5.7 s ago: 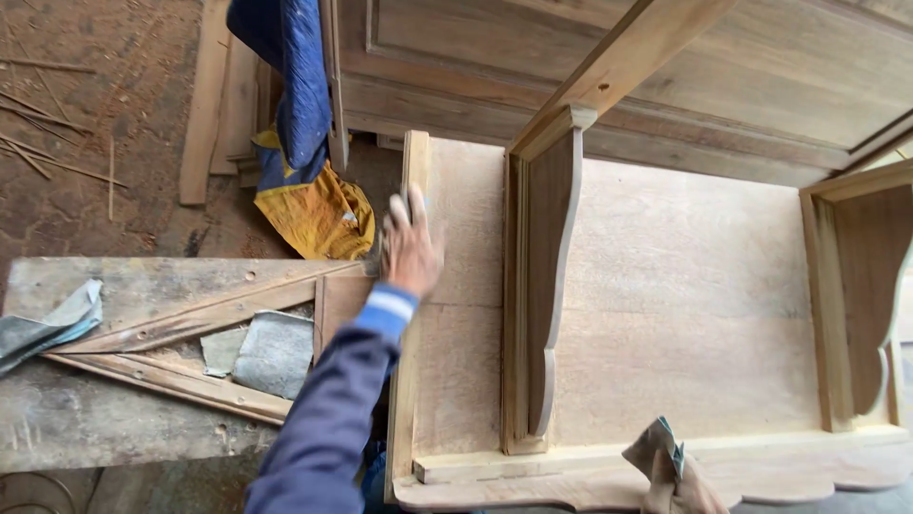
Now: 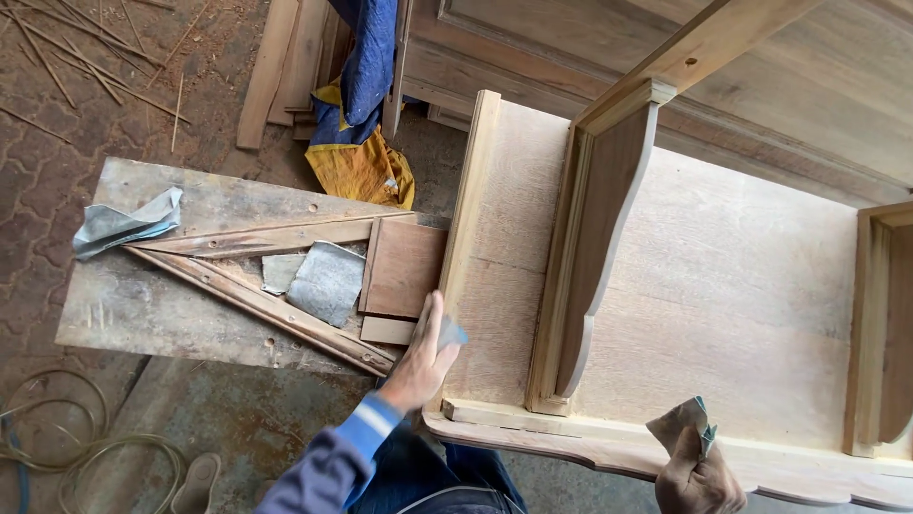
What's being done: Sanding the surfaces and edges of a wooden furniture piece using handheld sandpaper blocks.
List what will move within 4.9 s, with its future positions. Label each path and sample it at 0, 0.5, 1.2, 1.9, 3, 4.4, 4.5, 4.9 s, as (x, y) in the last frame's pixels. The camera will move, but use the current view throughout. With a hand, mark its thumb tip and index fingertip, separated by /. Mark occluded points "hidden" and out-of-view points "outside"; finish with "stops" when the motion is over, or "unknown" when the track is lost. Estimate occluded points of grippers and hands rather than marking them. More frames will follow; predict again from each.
grey-blue sandpaper block: (448, 334) (419, 364) (444, 321) (427, 340) (419, 369) (433, 367) (431, 375) (440, 309)
folded dark sandpaper piece: (683, 425) (670, 410) (680, 411) (678, 414) (677, 417) (678, 424) (679, 431) (690, 437)
left hand: (456, 344)/(433, 292) (438, 362)/(411, 357) (461, 336)/(431, 339) (450, 349)/(428, 346) (441, 373)/(425, 363) (447, 381)/(415, 375) (439, 379)/(413, 376) (438, 321)/(423, 336)

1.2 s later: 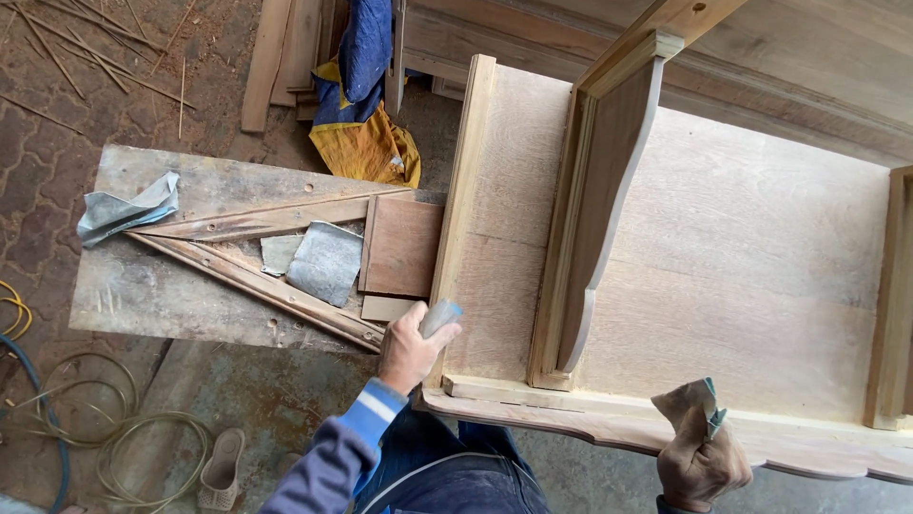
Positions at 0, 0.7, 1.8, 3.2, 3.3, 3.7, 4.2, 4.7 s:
grey-blue sandpaper block: (439, 318) (424, 339) (418, 367) (432, 365) (429, 373) (437, 307) (448, 309) (438, 351)
folded dark sandpaper piece: (689, 404) (685, 407) (684, 410) (686, 418) (685, 425) (698, 431) (691, 420) (675, 419)
left hand: (457, 333)/(427, 337) (446, 347)/(426, 344) (439, 371)/(424, 362) (446, 379)/(414, 374) (437, 377)/(412, 375) (435, 318)/(421, 334) (457, 319)/(447, 328) (451, 358)/(430, 360)
right hand: (699, 403)/(686, 414) (697, 402)/(682, 407) (696, 403)/(685, 402) (696, 411)/(684, 412) (696, 413)/(682, 411) (703, 423)/(678, 421) (698, 413)/(673, 411) (683, 408)/(664, 407)

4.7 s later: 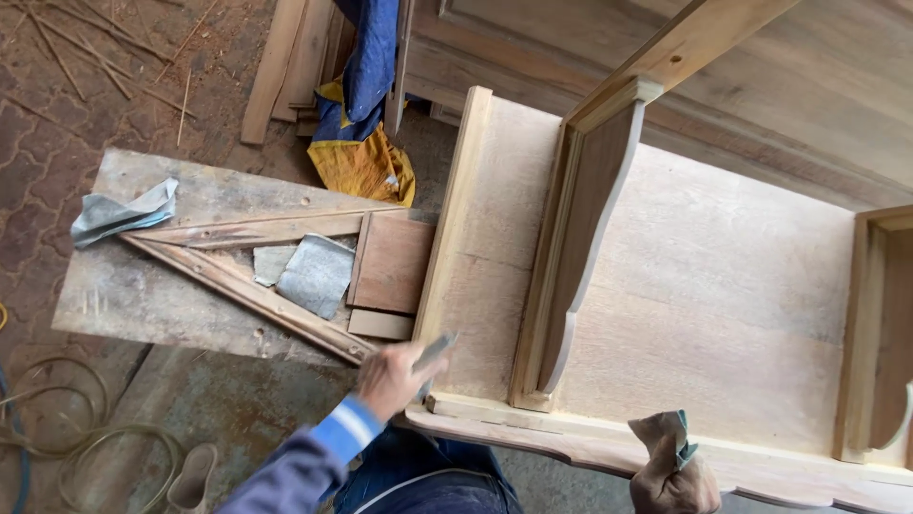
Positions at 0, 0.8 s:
grey-blue sandpaper block: (432, 356) (428, 311)
left hand: (445, 363)/(423, 364) (439, 322)/(428, 329)

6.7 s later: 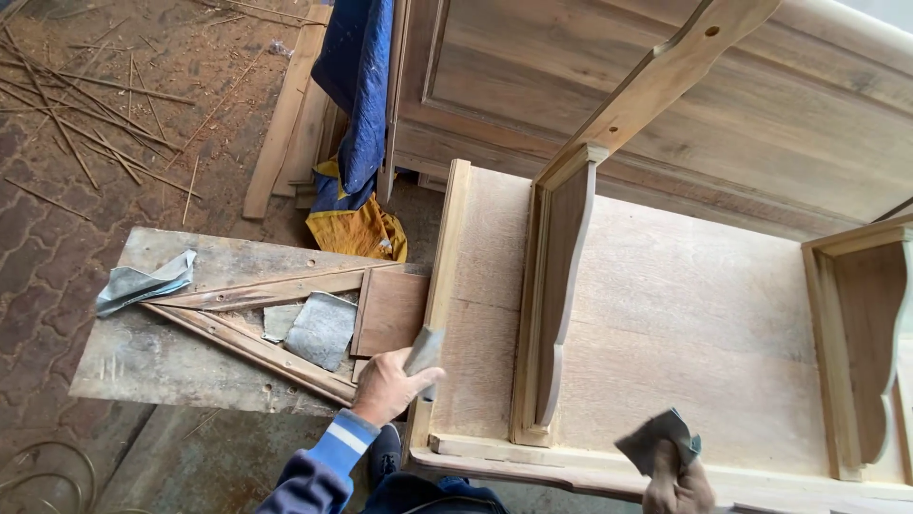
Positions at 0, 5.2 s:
grey-blue sandpaper block: (424, 354) (462, 167)
left hand: (445, 374)/(429, 369) (474, 174)/(451, 149)

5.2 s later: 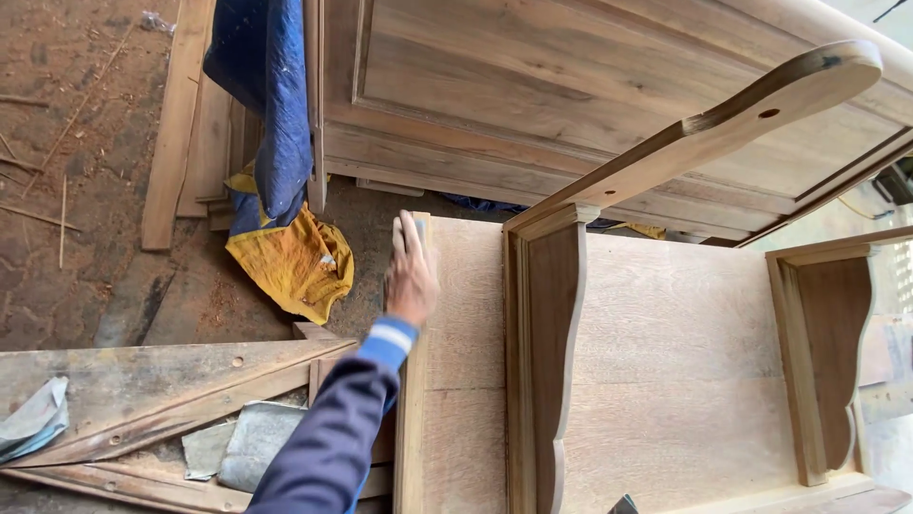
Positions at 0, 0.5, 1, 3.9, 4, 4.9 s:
grey-blue sandpaper block: (414, 240) (425, 242) (422, 396) (400, 396) (397, 414) outside
left hand: (428, 250)/(398, 217) (435, 258)/(410, 222) (431, 409)/(411, 362) (420, 417)/(405, 373) (422, 423)/(406, 380) outside/(344, 479)

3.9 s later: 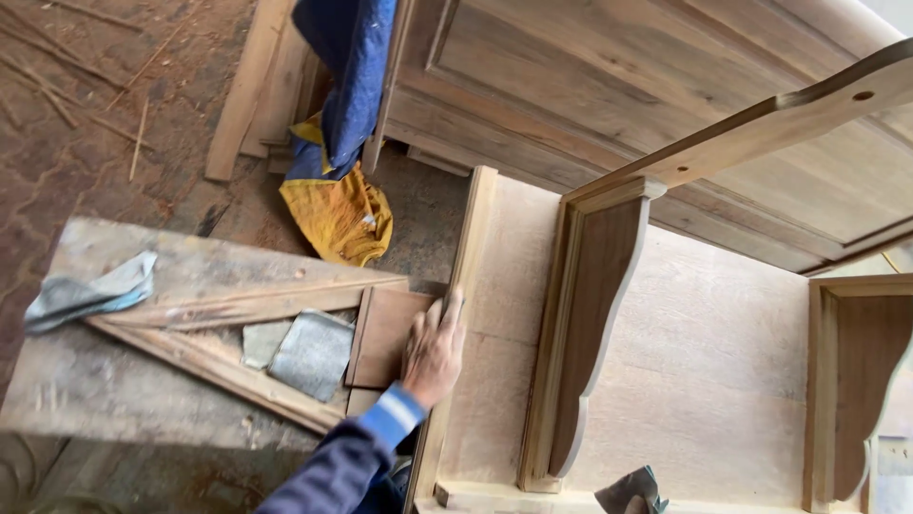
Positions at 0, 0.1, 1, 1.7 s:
grey-blue sandpaper block: (447, 307) (442, 322) (398, 419) (411, 415)
left hand: (462, 328)/(453, 287) (463, 333)/(453, 294) (413, 420)/(390, 371) (417, 414)/(404, 417)

